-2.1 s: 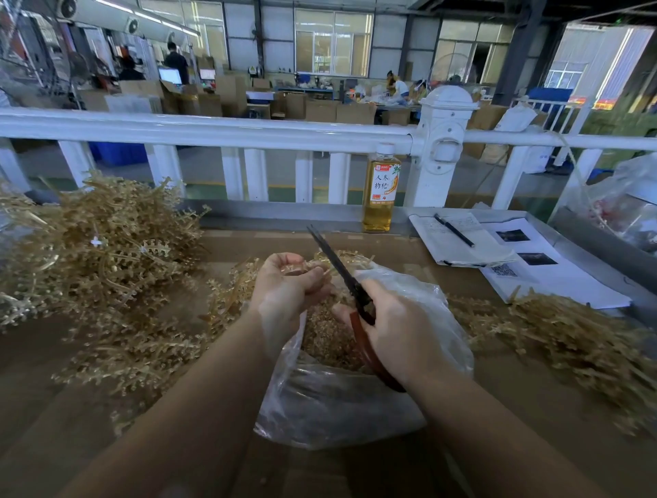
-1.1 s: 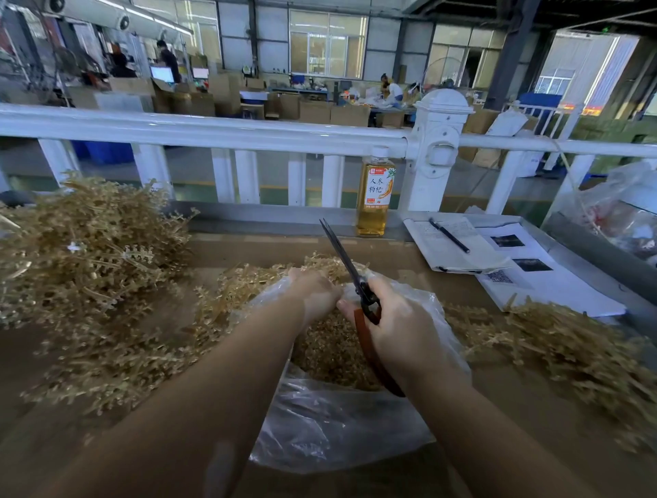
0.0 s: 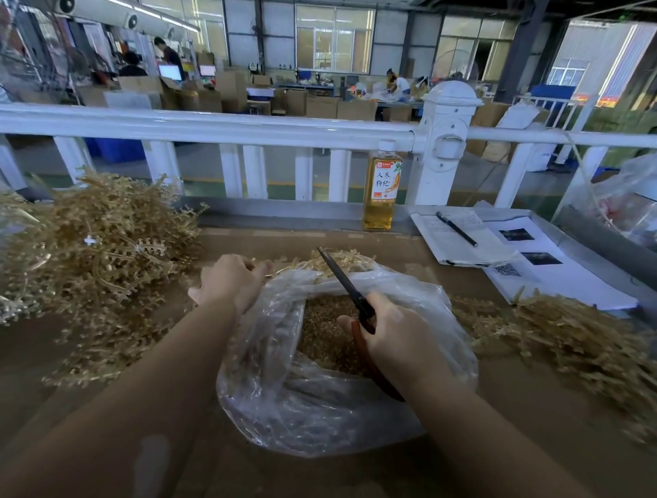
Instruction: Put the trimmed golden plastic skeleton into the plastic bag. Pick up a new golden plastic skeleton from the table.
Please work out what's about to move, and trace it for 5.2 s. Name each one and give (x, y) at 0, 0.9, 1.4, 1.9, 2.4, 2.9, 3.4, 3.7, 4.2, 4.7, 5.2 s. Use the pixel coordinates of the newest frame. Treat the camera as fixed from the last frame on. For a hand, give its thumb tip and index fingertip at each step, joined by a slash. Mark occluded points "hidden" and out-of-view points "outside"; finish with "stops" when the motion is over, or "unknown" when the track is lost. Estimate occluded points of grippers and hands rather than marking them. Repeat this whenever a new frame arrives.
red-handled scissors: (362, 306) (363, 310) (362, 310) (363, 310) (378, 291) (388, 276) (378, 283) (369, 284) (363, 286) (371, 283) (365, 288)
branched golden plastic skeleton: (262, 275) (268, 277) (267, 274) (234, 230) (324, 305) (338, 301) (336, 298) (335, 303) (327, 304) stops
left hand: (266, 258)/(254, 270) (286, 293)/(275, 288) (281, 286)/(281, 285) (217, 212)/(233, 222) (328, 313)/(330, 299) (322, 279)/(328, 278) (319, 319)/(330, 299) (352, 313)/(343, 310) (349, 310)/(349, 310) (350, 312)/(349, 301) (357, 315)/(349, 314)
right hand: (339, 311)/(357, 307) (340, 314)/(359, 310) (340, 314)/(355, 308) (337, 313)/(355, 311) (360, 296)/(364, 295) (369, 282)/(376, 273) (363, 303)/(362, 283) (358, 304)/(355, 275) (349, 304)/(347, 284) (351, 294)/(353, 274) (349, 297)/(346, 279)

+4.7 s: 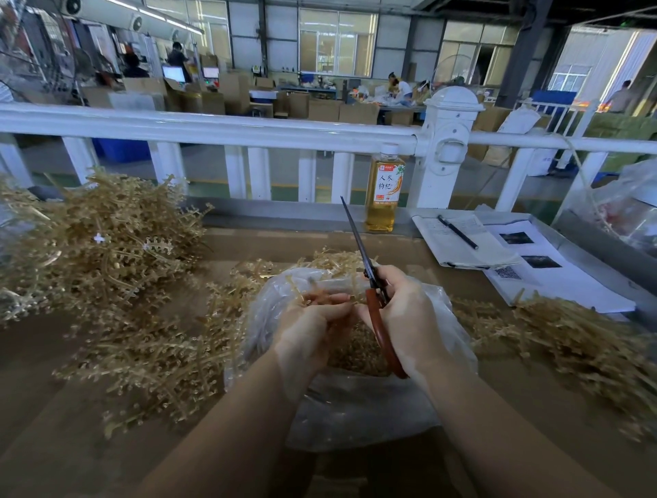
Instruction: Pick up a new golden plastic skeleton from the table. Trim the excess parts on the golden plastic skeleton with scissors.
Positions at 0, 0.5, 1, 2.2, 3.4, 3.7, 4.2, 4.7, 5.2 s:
red-handled scissors: (374, 283) (368, 288) (372, 307) (368, 326) (367, 328) (367, 326) (368, 329) stops
branched golden plastic skeleton: (331, 298) (329, 300) (321, 300) (302, 295) (303, 294) (305, 294) (306, 294) (307, 297) (307, 299)
left hand: (353, 312)/(352, 301) (360, 314)/(352, 313) (338, 306)/(322, 299) (318, 297)/(296, 293) (322, 302)/(301, 297) (326, 303)/(305, 297) (325, 307)/(304, 298) (324, 305)/(306, 301) (327, 307)/(310, 303)
right hand: (354, 294)/(356, 274) (352, 297)/(349, 279) (346, 317)/(363, 313) (345, 340)/(357, 316) (341, 341)/(361, 330) (343, 339)/(364, 334) (343, 339)/(362, 328) (345, 343)/(359, 321) (345, 342)/(362, 328)

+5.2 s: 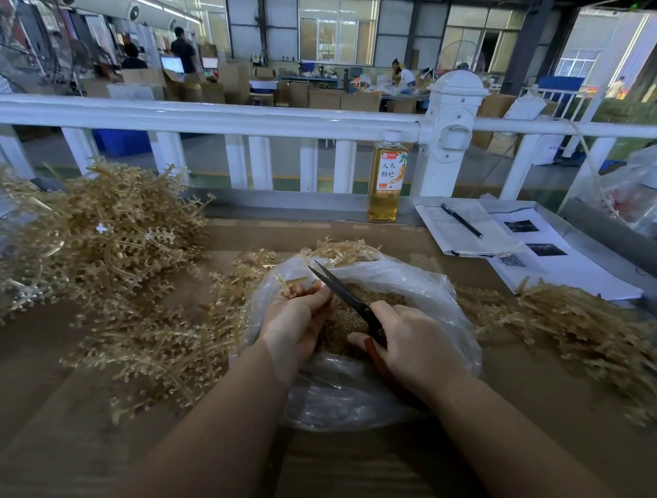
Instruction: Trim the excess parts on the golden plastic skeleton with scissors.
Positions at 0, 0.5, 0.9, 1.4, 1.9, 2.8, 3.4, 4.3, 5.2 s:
red-handled scissors: (371, 318) (364, 313) (362, 311) (364, 314) (362, 313) (354, 306) (364, 306) stops
left hand: (331, 295)/(313, 291) (336, 297)/(333, 298) (334, 291)/(338, 288) (327, 284)/(324, 282) (331, 287)/(318, 285) (333, 288)/(330, 290) (332, 298)/(327, 284) (331, 298)/(325, 280) (331, 302)/(328, 274)
right hand: (348, 329)/(365, 315) (339, 321)/(360, 315) (338, 320)/(362, 316) (339, 324)/(360, 314) (339, 318)/(357, 310) (333, 308)/(356, 308) (341, 308)/(361, 301) (343, 312)/(359, 297) (342, 319)/(359, 307)

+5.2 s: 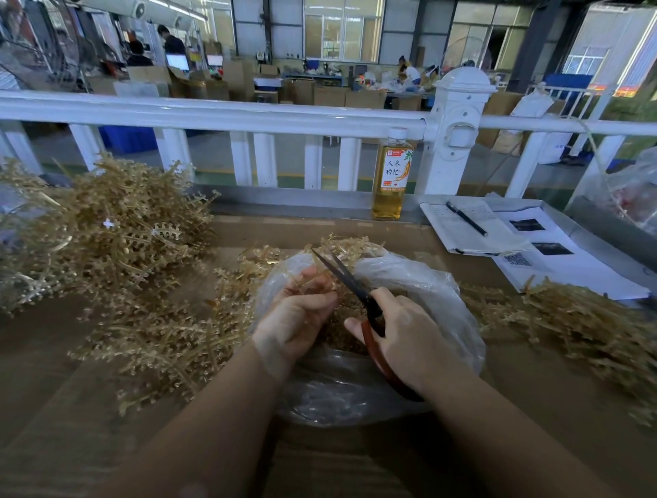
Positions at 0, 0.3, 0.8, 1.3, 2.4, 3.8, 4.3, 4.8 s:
left hand: (335, 299)/(332, 271) (331, 286)/(326, 267) (325, 285)/(319, 269) (325, 285)/(323, 270) (331, 286)/(324, 270) (331, 289)/(337, 280) (333, 289)/(339, 281) (336, 293)/(337, 282)
right hand: (347, 316)/(363, 304) (345, 321)/(361, 310) (344, 324)/(360, 309) (341, 325)/(357, 306) (343, 320)/(362, 313) (342, 321)/(364, 314) (340, 318)/(360, 314) (343, 317)/(364, 318)

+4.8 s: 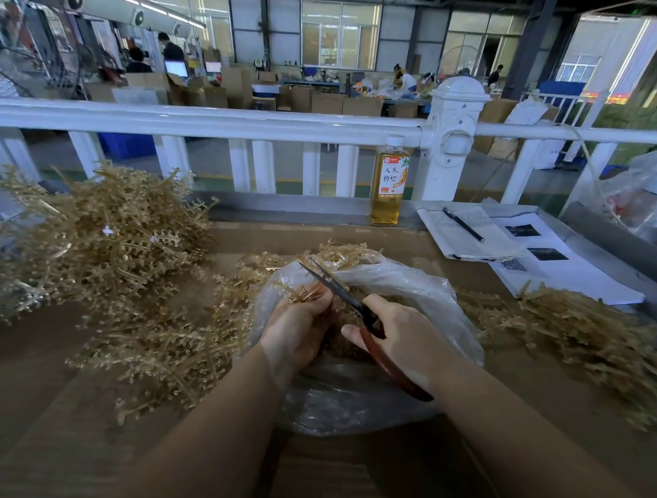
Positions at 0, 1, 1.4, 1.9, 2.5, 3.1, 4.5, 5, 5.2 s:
branched golden plastic skeleton: (313, 290) (318, 290) (321, 292) (322, 297) (332, 303) (335, 295) (331, 298) stops
left hand: (334, 299)/(336, 288) (326, 289)/(331, 282) (325, 288)/(333, 281) (317, 276)/(331, 276) (322, 285)/(327, 278) (322, 283)/(320, 282) (324, 286)/(322, 286) (326, 287)/(323, 288) (328, 290)/(326, 291)

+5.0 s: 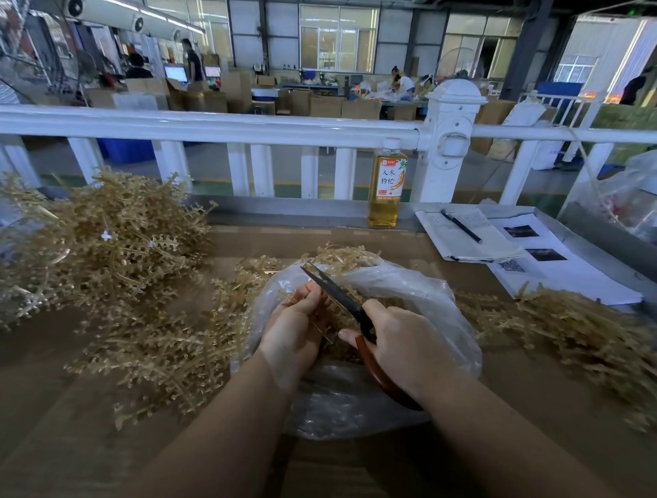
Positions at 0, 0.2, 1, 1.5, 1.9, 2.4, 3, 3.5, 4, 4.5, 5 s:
red-handled scissors: (363, 319) (362, 319) (360, 319) (360, 318) (359, 316) (364, 313) (368, 314) (374, 305) (364, 313) stops
branched golden plastic skeleton: (328, 302) (329, 303) (327, 301) (327, 301) (330, 297) (334, 294) (335, 280) (333, 268) (324, 270) stops
left hand: (324, 290)/(321, 291) (325, 293)/(323, 294) (318, 293)/(321, 291) (322, 289)/(318, 293) (325, 290)/(319, 294) (328, 310)/(335, 286) (331, 308)/(341, 291) (329, 287)/(331, 279) (321, 287)/(319, 277) (320, 293)/(320, 280) (323, 292)/(320, 285)
right hand: (340, 325)/(364, 322) (336, 327)/(358, 321) (335, 328)/(354, 308) (335, 326)/(358, 321) (333, 321)/(358, 322) (339, 316)/(357, 307) (343, 315)/(361, 307) (349, 312)/(370, 321) (339, 326)/(356, 319) stops

